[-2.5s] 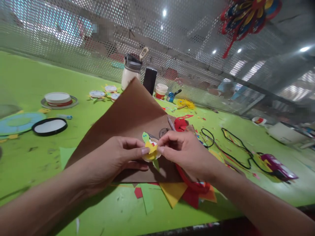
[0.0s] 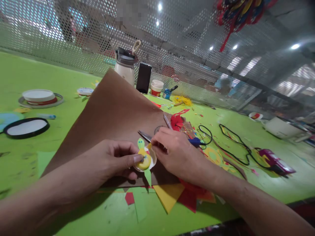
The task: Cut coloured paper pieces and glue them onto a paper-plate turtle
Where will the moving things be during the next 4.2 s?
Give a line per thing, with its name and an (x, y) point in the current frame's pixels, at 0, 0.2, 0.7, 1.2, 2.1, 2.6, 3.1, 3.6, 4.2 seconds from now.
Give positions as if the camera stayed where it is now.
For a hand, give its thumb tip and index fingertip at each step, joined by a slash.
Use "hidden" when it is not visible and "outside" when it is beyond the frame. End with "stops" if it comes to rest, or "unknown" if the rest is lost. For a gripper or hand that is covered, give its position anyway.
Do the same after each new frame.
right hand: (156, 145)/(154, 150) (157, 146)/(153, 148) (154, 149)/(153, 153) (153, 149)/(155, 156) (152, 151)/(157, 159) (155, 152)/(158, 161) (153, 153)/(153, 161) (152, 153)/(152, 161) (150, 148)/(153, 157)

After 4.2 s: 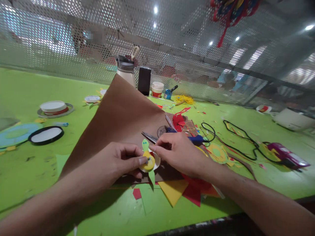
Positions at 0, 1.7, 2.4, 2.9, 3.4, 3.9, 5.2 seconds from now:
right hand: (153, 147)/(156, 155) (165, 135)/(167, 142) (163, 139)/(163, 141) (164, 142)/(161, 145) (159, 144)/(163, 148) (158, 144)/(162, 147) (152, 162)/(152, 151)

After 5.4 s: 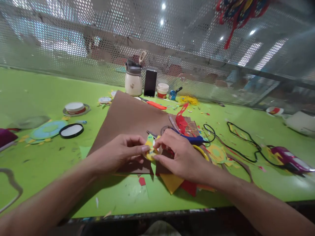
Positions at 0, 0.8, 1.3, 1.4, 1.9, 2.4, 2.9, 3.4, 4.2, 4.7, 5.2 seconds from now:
small paper turtle with green head and yellow shell: (152, 150) (151, 152) (152, 152) (152, 151) (153, 144) (154, 141) (155, 140) (156, 142) (156, 142) (149, 137) hidden
blue hot glue gun: (190, 139) (190, 139) (190, 139) (190, 139) (190, 139) (190, 139) (190, 139) (190, 139) (190, 139) (183, 136) (180, 138)
left hand: (151, 149)/(148, 151) (152, 151)/(148, 155) (152, 150)/(149, 155) (151, 150)/(149, 155) (149, 144)/(147, 147) (159, 138)/(152, 148) (158, 144)/(153, 147) (161, 144)/(156, 149) (160, 142)/(154, 148) (155, 139)/(149, 143) unknown
right hand: (156, 156)/(156, 152) (155, 156)/(156, 154) (164, 138)/(164, 135) (161, 142)/(160, 132) (154, 148)/(155, 131) (151, 142)/(155, 130) (165, 134)/(162, 133) (161, 140)/(161, 143) (161, 140)/(161, 143) (182, 127)/(179, 129) (194, 147)/(182, 138)

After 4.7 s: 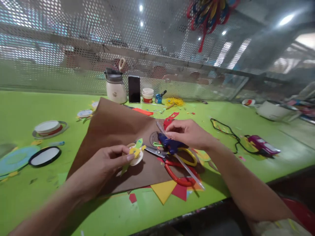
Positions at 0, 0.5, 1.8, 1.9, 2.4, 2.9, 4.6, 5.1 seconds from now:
small paper turtle with green head and yellow shell: (135, 154) hidden (133, 167) stops
blue hot glue gun: (171, 144) (170, 144) (166, 158) (166, 157) (165, 161) (165, 161) hidden hidden
right hand: (168, 136)/(166, 139) (183, 152)/(171, 145) (169, 167)/(160, 162) (170, 167)/(160, 162) (169, 171)/(158, 158) (169, 168)/(159, 159) unknown

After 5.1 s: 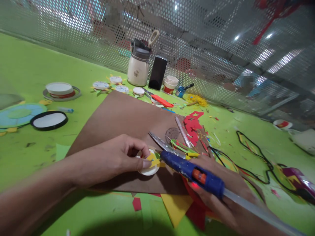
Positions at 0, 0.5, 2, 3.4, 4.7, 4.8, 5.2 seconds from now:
small paper turtle with green head and yellow shell: (150, 162) (149, 163) (150, 159) (154, 162) (157, 174) stops
blue hot glue gun: hidden hidden (190, 134) (200, 141) stops
left hand: (157, 167)/(149, 173) (157, 167)/(148, 173) (157, 161)/(152, 169) (163, 170)/(156, 169) (164, 179)/(157, 182) (162, 179)/(157, 184) (163, 183)/(155, 184)

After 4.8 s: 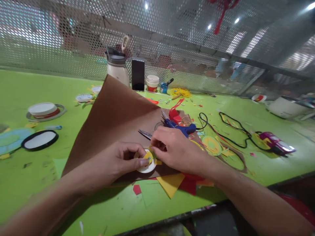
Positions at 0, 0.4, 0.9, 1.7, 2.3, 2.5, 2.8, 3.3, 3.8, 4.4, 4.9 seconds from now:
left hand: (150, 164)/(149, 169) (151, 166)/(147, 170) (152, 168)/(147, 169) (150, 163)/(147, 164) (151, 162)/(148, 162) (152, 161)/(149, 162) (151, 161)/(147, 163) (150, 159)/(149, 163) (149, 160)/(148, 163) (154, 164)/(149, 169) (155, 165)/(150, 169)
right hand: (155, 146)/(155, 150) (153, 147)/(154, 152) (154, 148)/(155, 152) (158, 136)/(155, 139) (153, 144)/(151, 148) (153, 144)/(153, 149) (154, 144)/(154, 149) (153, 143)/(154, 149) (153, 145)/(151, 147) (153, 147)/(153, 151) (153, 148)/(154, 152)

